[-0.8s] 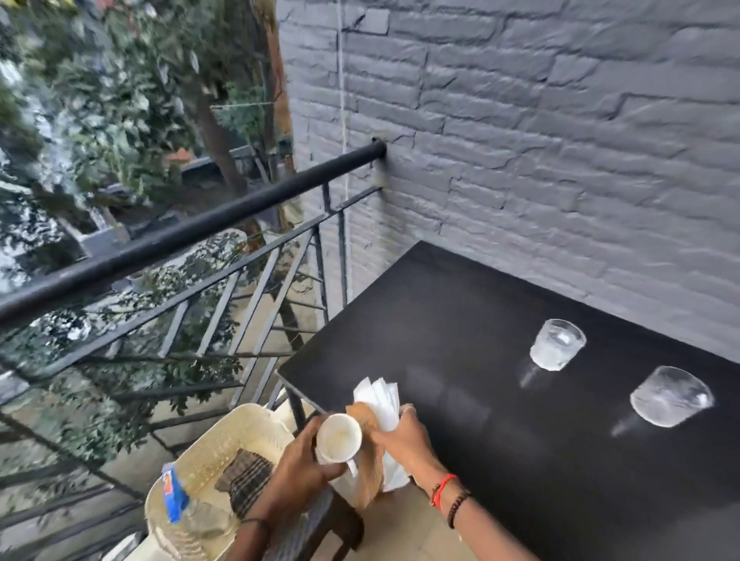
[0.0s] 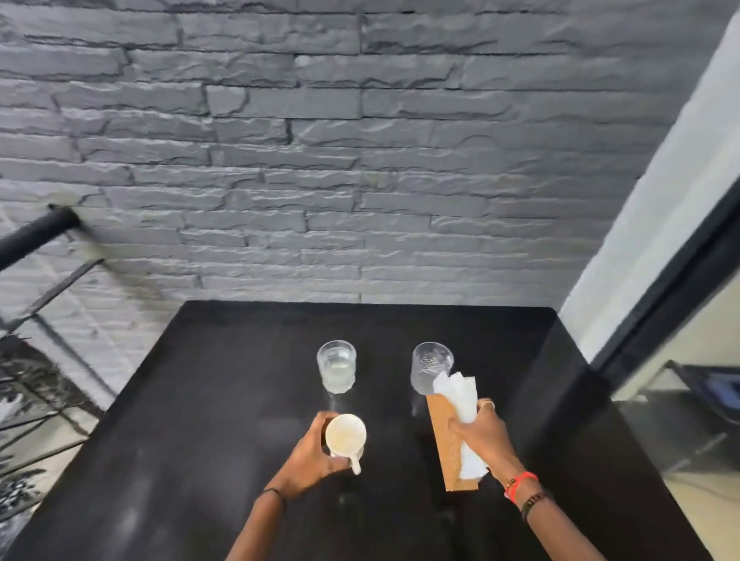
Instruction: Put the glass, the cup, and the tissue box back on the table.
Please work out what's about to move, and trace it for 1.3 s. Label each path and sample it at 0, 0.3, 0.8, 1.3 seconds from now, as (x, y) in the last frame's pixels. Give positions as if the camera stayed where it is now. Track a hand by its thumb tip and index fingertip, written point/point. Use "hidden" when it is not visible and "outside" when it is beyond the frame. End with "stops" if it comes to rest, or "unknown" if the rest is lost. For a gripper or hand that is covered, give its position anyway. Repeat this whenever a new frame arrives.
small white cup: (346, 437) (381, 429) (393, 431) (391, 430)
wooden tissue holder with white tissues: (457, 434) (502, 411) (524, 398) (524, 401)
left hand: (351, 467)/(341, 425) (384, 457)/(375, 417) (394, 459)/(389, 420) (396, 459)/(386, 420)
right hand: (451, 420)/(469, 413) (497, 399)/(515, 395) (518, 389)/(536, 380) (515, 390)/(536, 381)

